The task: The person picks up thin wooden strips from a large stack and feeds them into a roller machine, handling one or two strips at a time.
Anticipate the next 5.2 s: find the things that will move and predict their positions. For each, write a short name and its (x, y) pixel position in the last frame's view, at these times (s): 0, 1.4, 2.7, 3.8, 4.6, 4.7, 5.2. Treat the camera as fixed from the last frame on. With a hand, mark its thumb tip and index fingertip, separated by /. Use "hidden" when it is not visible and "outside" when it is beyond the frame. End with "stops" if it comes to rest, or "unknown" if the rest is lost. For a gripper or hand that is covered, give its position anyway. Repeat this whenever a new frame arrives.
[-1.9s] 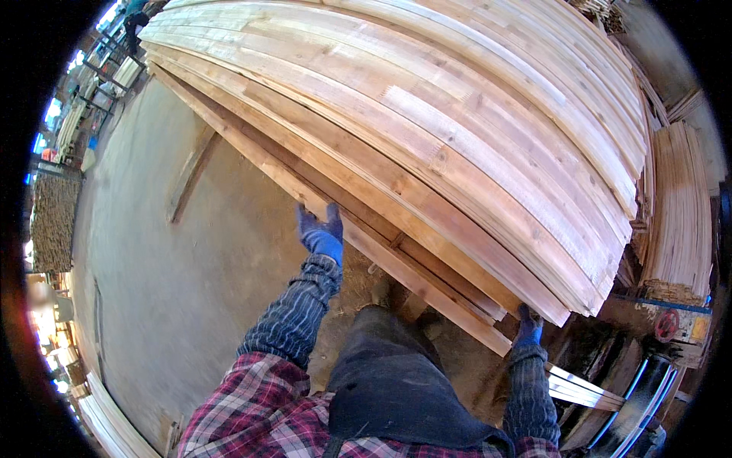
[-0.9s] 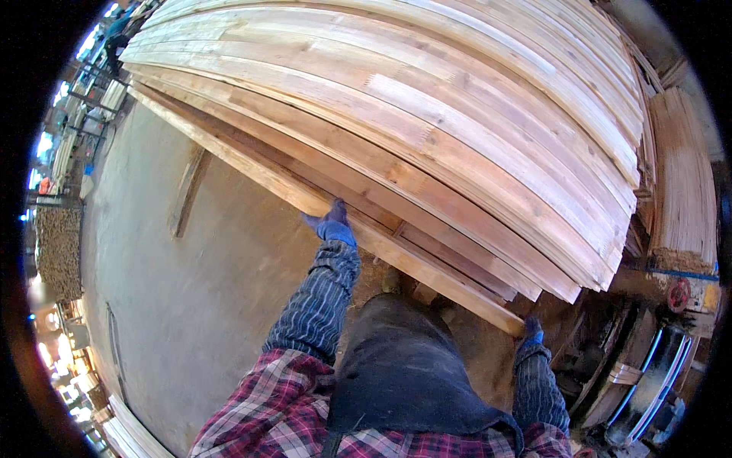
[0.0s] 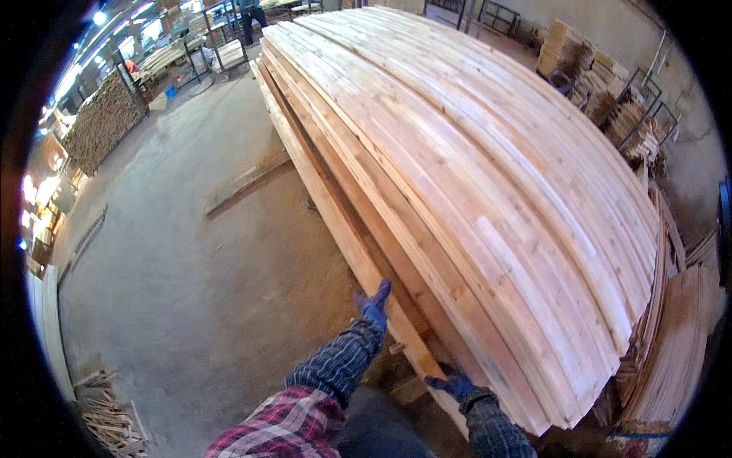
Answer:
bundle of thin wooden strips: (352, 250) (462, 405) outside (469, 441) outside outside outside
left hand: (391, 281)/(365, 283) (333, 256)/(346, 256) (448, 417)/(455, 411) (433, 402)/(435, 393) (395, 388)/(406, 375) (384, 359)/(390, 346) (419, 284)/(429, 291)
right hand: (429, 380)/(437, 365) outside/(482, 430) outside outside/(511, 453) outside/(496, 450) outside outside/(492, 448)

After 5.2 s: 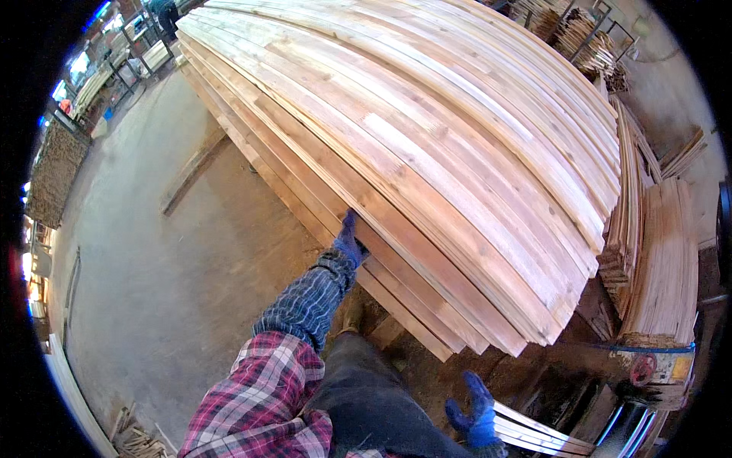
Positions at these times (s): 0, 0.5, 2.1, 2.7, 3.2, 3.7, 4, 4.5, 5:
bundle of thin wooden strips: (341, 215) (291, 189) (387, 333) (480, 385) (482, 385) (470, 382) (459, 386) (470, 385) (488, 395)
left hand: (347, 210)/(364, 215) (332, 224)/(333, 231) (279, 256)/(309, 225) (437, 385)/(475, 351) (353, 316)/(393, 278) (401, 362)/(426, 326) (393, 366)/(429, 329) (385, 354)/(422, 321) (426, 337)/(433, 300)
right hand: (448, 403)/(466, 375) (377, 312)/(394, 282) (449, 410)/(466, 375) (482, 409)/(508, 381) (509, 426)/(532, 398) (486, 404)/(504, 382) (472, 411)/(484, 385) (494, 418)/(510, 391) (471, 407)/(492, 372)

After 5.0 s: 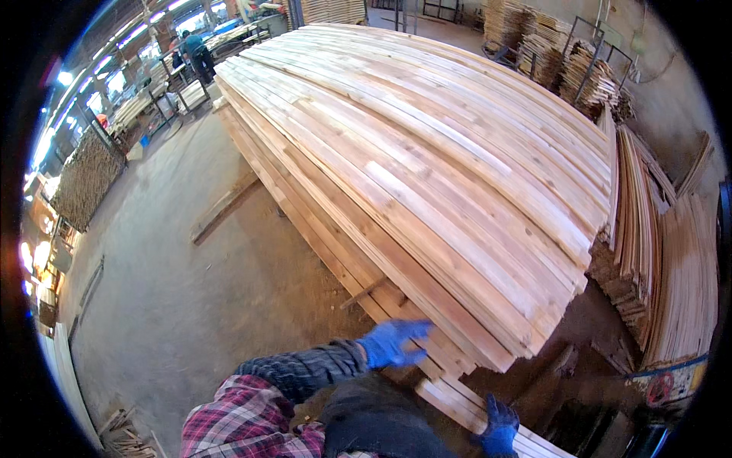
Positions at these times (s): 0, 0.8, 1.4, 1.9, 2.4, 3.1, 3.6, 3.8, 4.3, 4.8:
bundle of thin wooden strips: hidden (319, 189) (291, 199) (314, 249) (424, 371) (489, 424) (478, 396) (460, 392) (452, 403) (473, 424)
left hand: (421, 356)/(429, 322) (340, 196)/(344, 202) (380, 319)/(395, 315) (311, 272)/(326, 239) (315, 288)/(341, 267) (435, 407)/(474, 385) (363, 318)/(392, 286) (388, 353)/(410, 325) (346, 334)/(378, 300) (375, 369)/(406, 343)
right hand: (469, 434)/(490, 398) (506, 366)/(507, 363) (334, 265)/(346, 250) (409, 384)/(415, 349) (455, 424)/(465, 399) (473, 415)/(482, 389) (519, 447)/(545, 428) (505, 437)/(522, 417) (465, 439)/(480, 407) (511, 407)/(541, 384)

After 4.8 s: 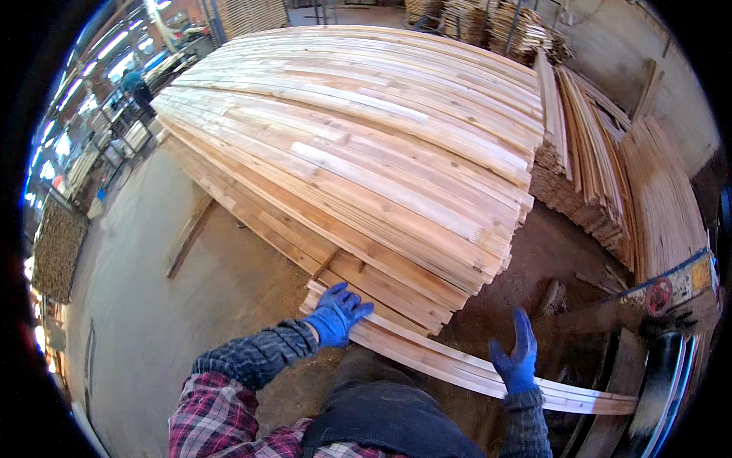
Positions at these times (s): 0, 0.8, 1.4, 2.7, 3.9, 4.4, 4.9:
bundle of thin wooden strips: (457, 368) (537, 385) hidden hidden hidden hidden hidden
bundle of thin wooden strips: hidden (293, 186) (249, 193) (385, 322) (412, 350) (405, 338) (432, 348)
left hand: (349, 339)/(370, 306) (276, 157)/(283, 170) (302, 218)/(314, 223) (263, 240)/(274, 235) (373, 358)/(378, 344) (374, 349)/(394, 308) (319, 309)/(343, 273)
right hand: (494, 344)/(517, 312) (496, 278)/(519, 272) (330, 239)/(342, 212) (394, 355)/(397, 301) (485, 396)/(490, 359) (514, 391)/(526, 363) (499, 388)/(504, 355)

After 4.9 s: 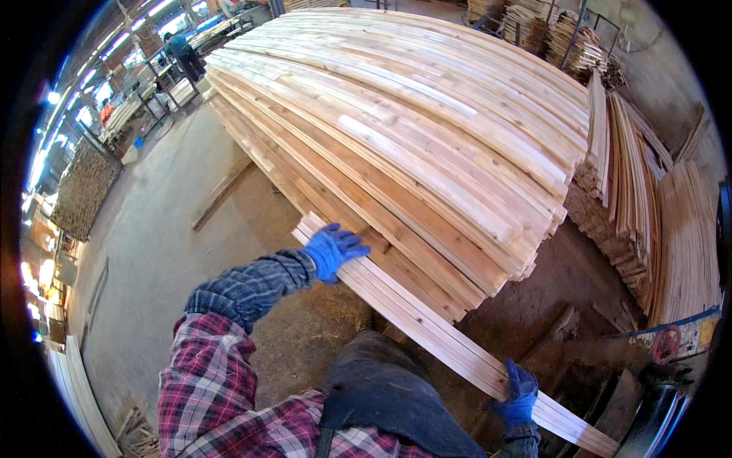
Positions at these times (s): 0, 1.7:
left hand: (339, 280)/(369, 249) (323, 181)/(327, 194)
right hand: (495, 397)/(508, 363) (398, 272)/(412, 249)

